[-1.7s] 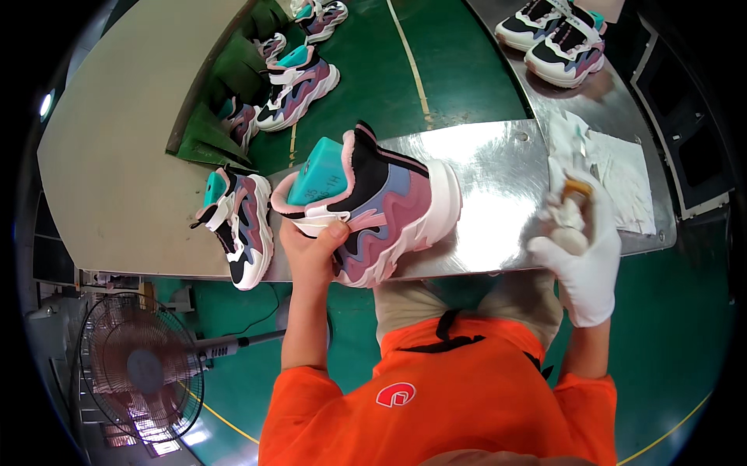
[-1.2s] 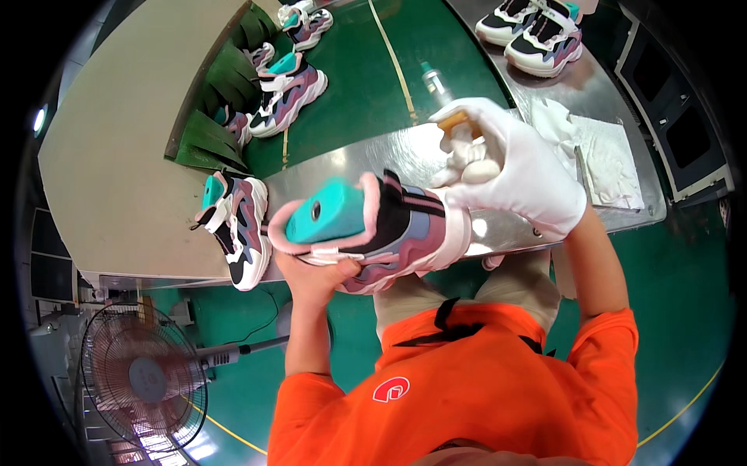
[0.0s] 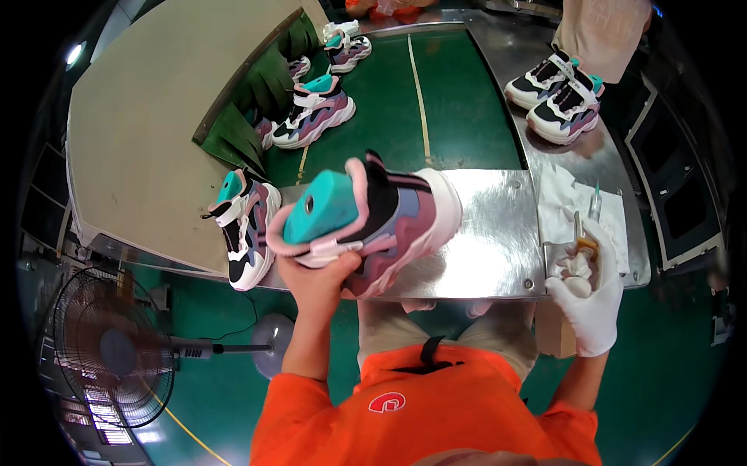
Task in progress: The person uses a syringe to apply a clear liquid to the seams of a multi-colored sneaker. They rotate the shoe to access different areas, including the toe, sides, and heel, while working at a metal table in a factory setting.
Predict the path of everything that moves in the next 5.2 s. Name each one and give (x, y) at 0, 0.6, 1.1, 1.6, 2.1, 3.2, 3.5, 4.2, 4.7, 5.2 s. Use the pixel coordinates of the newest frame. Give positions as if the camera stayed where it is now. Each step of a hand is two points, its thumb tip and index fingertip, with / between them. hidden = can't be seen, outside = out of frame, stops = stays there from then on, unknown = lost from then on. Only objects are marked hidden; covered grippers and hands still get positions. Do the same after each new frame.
multi-colored sneaker: (368, 227) (356, 209) (357, 219) (393, 200) (393, 202) (396, 210) (394, 201) (381, 223) (388, 224) (380, 216)
syringe with green tip and padded grip: (589, 236) (321, 263) (541, 163) (577, 237) (503, 185) (451, 182) (546, 175) (535, 155) (437, 175) (554, 215)
crumpled white cloth: (558, 198) (558, 198) (558, 198) (558, 198) (558, 198) (470, 182) (500, 195) (514, 180) (520, 206) (520, 206)
left hand: (354, 252)/(295, 208) (333, 219)/(283, 195) (344, 218)/(303, 190) (393, 178)/(369, 171) (389, 173)/(370, 165) (402, 180)/(383, 168) (387, 172)/(368, 162) (357, 203)/(338, 198) (375, 201)/(352, 194) (368, 212)/(331, 196)
right hand: (554, 281)/(581, 229) (470, 347)/(406, 333) (531, 240)/(517, 198) (540, 268)/(568, 235) (489, 224)/(487, 197) (443, 199)/(440, 194) (526, 185)/(530, 177) (514, 180)/(517, 168) (437, 204)/(426, 189) (520, 250)/(541, 209)

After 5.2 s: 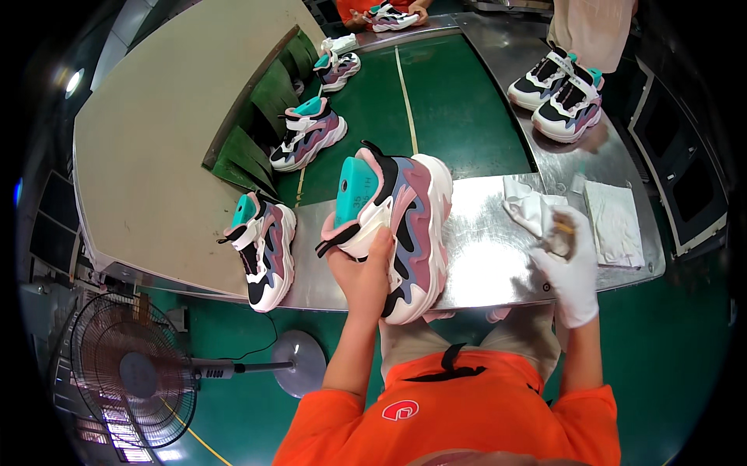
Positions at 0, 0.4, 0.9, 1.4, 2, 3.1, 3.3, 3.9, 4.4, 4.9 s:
multi-colored sneaker: (397, 231) (409, 237) (419, 237) (423, 234) stops
syringe with green tip and padded grip: (568, 216) (610, 245) (512, 249) (489, 239) (483, 239) (489, 230) (490, 229) (490, 229) (482, 190) (481, 199)
left hand: (385, 228)/(347, 214) (386, 218)/(369, 214) (407, 214)/(381, 210) (423, 220)/(391, 207) (425, 219)/(392, 207) (429, 219)/(399, 207) (433, 222)/(399, 206) (438, 225)/(403, 207) (435, 223)/(402, 208) (431, 219)/(403, 207)
right hand: (537, 254)/(554, 212) (584, 268)/(602, 240) (519, 319)/(510, 253) (500, 316)/(484, 242) (494, 291)/(479, 244) (505, 290)/(486, 235) (508, 288)/(486, 234) (508, 282)/(492, 230) (460, 243)/(472, 194) (471, 248)/(477, 203)

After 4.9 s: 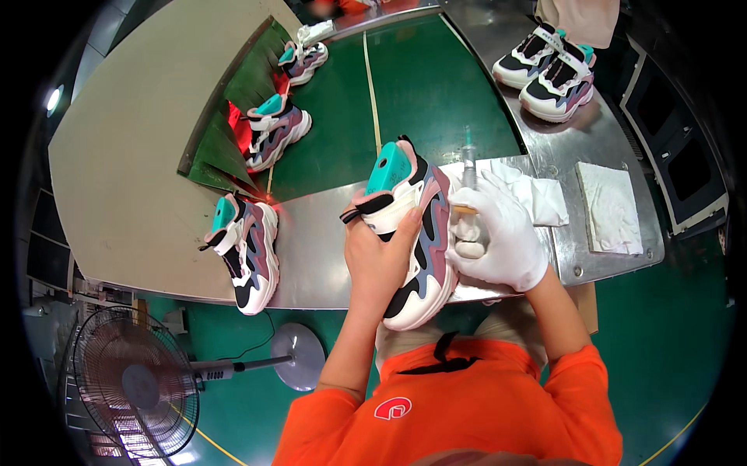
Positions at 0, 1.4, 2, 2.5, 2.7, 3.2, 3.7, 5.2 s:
multi-colored sneaker: (411, 231) (380, 240) (369, 241) (367, 244) (363, 236) (337, 147) (326, 133) (322, 134)
syringe with green tip and padded grip: (468, 189) (561, 197) (446, 159) (427, 181) (558, 111) (606, 90) (614, 206) (593, 208)
crumpled white cloth: (535, 196) (535, 196) (423, 178) (422, 189) (518, 161) (590, 131) (603, 135) (603, 135)
left hand: (415, 213)/(384, 200) (358, 226)/(338, 219) (353, 218)/(335, 218) (359, 219)/(338, 216) (346, 211)/(332, 212) (321, 125)/(299, 128) (327, 110)/(297, 118) (315, 166)/(296, 159)
right hand: (459, 241)/(463, 195) (546, 229)/(552, 203) (433, 185)/(427, 176) (438, 212)/(423, 203) (549, 135)/(538, 124) (596, 117)/(600, 98) (592, 239)/(611, 191) (566, 229)/(593, 204)

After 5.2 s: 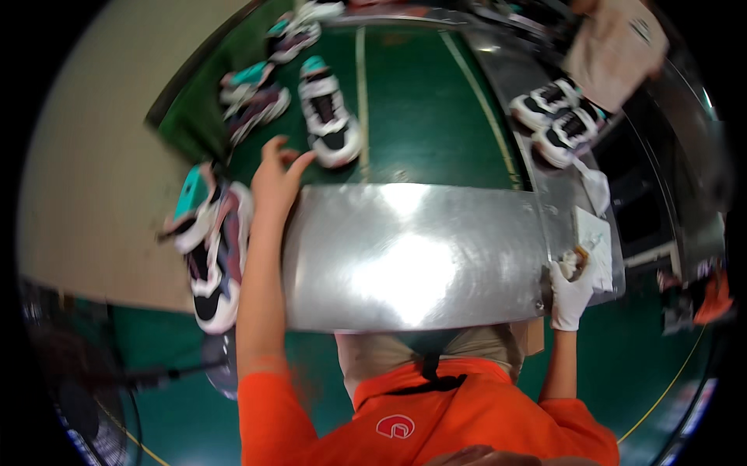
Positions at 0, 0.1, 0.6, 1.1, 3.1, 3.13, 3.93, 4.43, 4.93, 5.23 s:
multi-colored sneaker: (545, 104) (545, 104) (555, 103) (471, 184) (399, 306) (401, 306) (418, 305) (425, 304) stops
syringe with green tip and padded grip: (581, 250) (584, 257) (577, 262) (577, 256) (459, 272) (458, 272) (486, 268) (517, 270) (530, 271) (538, 272)
left hand: (315, 153)/(291, 140) (331, 145)/(313, 135) (537, 116)/(521, 88) (444, 205)/(413, 166) (437, 345)/(440, 342) (438, 346)/(440, 342) (435, 345)/(440, 341) stops
right hand: (555, 265)/(581, 247) (552, 270)/(580, 254) (542, 274)/(570, 256) (547, 269)/(569, 255) (552, 264)/(467, 271) (550, 264)/(467, 271) (572, 262)/(502, 264) (598, 256)/(552, 251) (599, 250)/(564, 253) (604, 251)/(574, 257)

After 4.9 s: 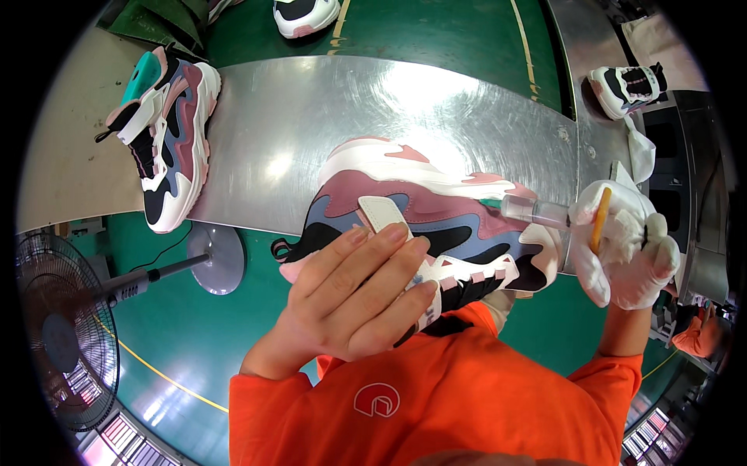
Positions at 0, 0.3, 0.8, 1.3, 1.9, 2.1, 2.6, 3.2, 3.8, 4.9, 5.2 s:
multi-colored sneaker: (423, 227) (423, 230) (437, 234) (446, 236) (451, 233) (461, 231) (467, 225) (468, 225) (482, 204) (481, 158) (476, 154)
syringe with green tip and padded grip: (563, 217) (571, 222) (582, 230) (596, 242) (597, 252) (591, 257) (592, 273) (603, 287) (571, 274) (557, 247) (565, 247)
left hand: (414, 283)/(420, 285) (415, 283)/(420, 284) (400, 280)/(408, 274) (386, 274)/(400, 267) (410, 292)/(416, 280) (423, 292)/(426, 280) (428, 284)/(432, 278) (421, 284)/(433, 274) (427, 263)/(434, 195) (454, 157)/(422, 82) (451, 149)/(421, 81)
right hand: (654, 232)/(608, 212) (657, 235)/(617, 222) (664, 266)/(642, 269) (669, 287)/(602, 249) (645, 298)/(623, 300) (631, 307)/(613, 307) (620, 326)/(606, 317) (623, 344)/(608, 311) (552, 361)/(563, 274) (530, 342)/(547, 270) (545, 334)/(559, 260)

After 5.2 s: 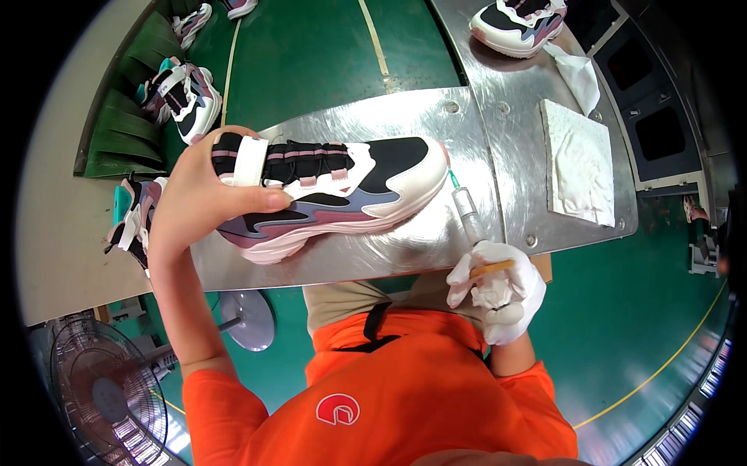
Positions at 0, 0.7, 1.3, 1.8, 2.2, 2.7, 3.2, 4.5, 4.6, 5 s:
multi-colored sneaker: (327, 186) (351, 250) (356, 243) (359, 242) (366, 249) (364, 250) (358, 250) (323, 249) (313, 270) (373, 274)
syringe with green tip and padded grip: (477, 236) (554, 210) (569, 238) (531, 251) (532, 257) (537, 270) (568, 238) (566, 251) (574, 278) (591, 234)
left hand: (282, 200)/(261, 152) (333, 313)/(296, 298) (320, 301)/(285, 262) (319, 299)/(283, 259) (326, 306)/(287, 272) (328, 308)/(287, 275) (325, 307)/(289, 277) (426, 239)/(439, 168) (343, 233)/(370, 112) (314, 187)/(318, 77)
right hand: (476, 343)/(476, 253) (480, 265)/(546, 205) (591, 290)/(569, 226) (608, 317)/(541, 249) (600, 325)/(532, 254) (601, 334)/(536, 272) (581, 324)/(559, 229) (548, 293)/(554, 252) (573, 341)/(568, 282) (671, 378)/(615, 282)

